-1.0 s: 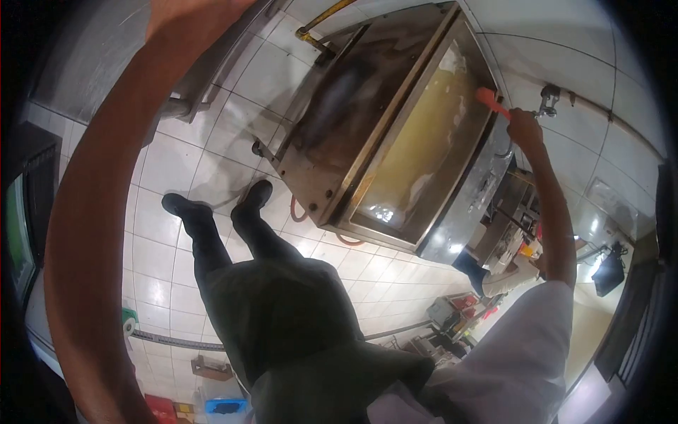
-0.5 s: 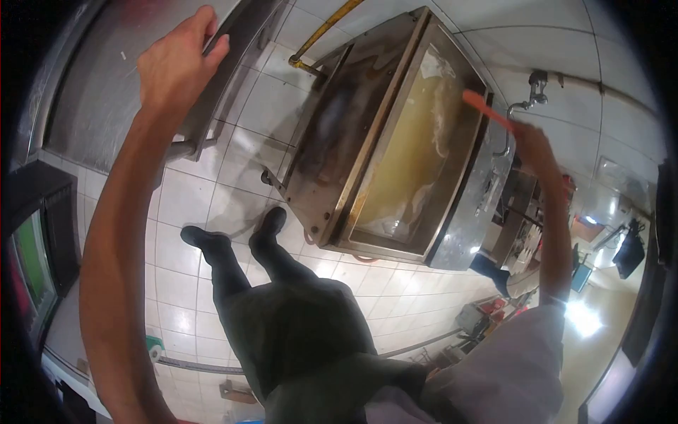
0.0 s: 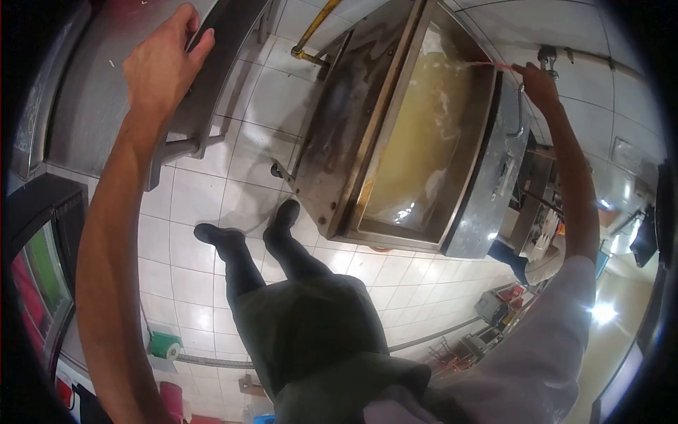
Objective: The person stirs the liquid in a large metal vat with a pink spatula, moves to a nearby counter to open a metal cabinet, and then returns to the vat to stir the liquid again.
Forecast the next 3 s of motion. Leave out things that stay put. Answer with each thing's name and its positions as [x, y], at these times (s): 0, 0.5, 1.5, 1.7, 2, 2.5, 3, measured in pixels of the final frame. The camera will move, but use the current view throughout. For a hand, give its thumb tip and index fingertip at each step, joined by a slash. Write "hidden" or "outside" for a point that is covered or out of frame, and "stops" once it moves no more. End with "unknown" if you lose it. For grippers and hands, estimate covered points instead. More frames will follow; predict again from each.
pink long-handled brush: [495, 66] [492, 56] [488, 66] [476, 51] [475, 41] [479, 49] [480, 73]
left hand: [212, 30]/[188, 32] [213, 29]/[187, 33] [220, 28]/[196, 30] [224, 29]/[198, 31] [226, 30]/[201, 31] [226, 30]/[202, 32] [224, 35]/[198, 35]
right hand: [526, 74]/[512, 62] [525, 72]/[511, 57] [503, 86]/[502, 82] [490, 63]/[487, 62] [486, 58]/[484, 59] [484, 64]/[480, 64] [464, 78]/[461, 80]

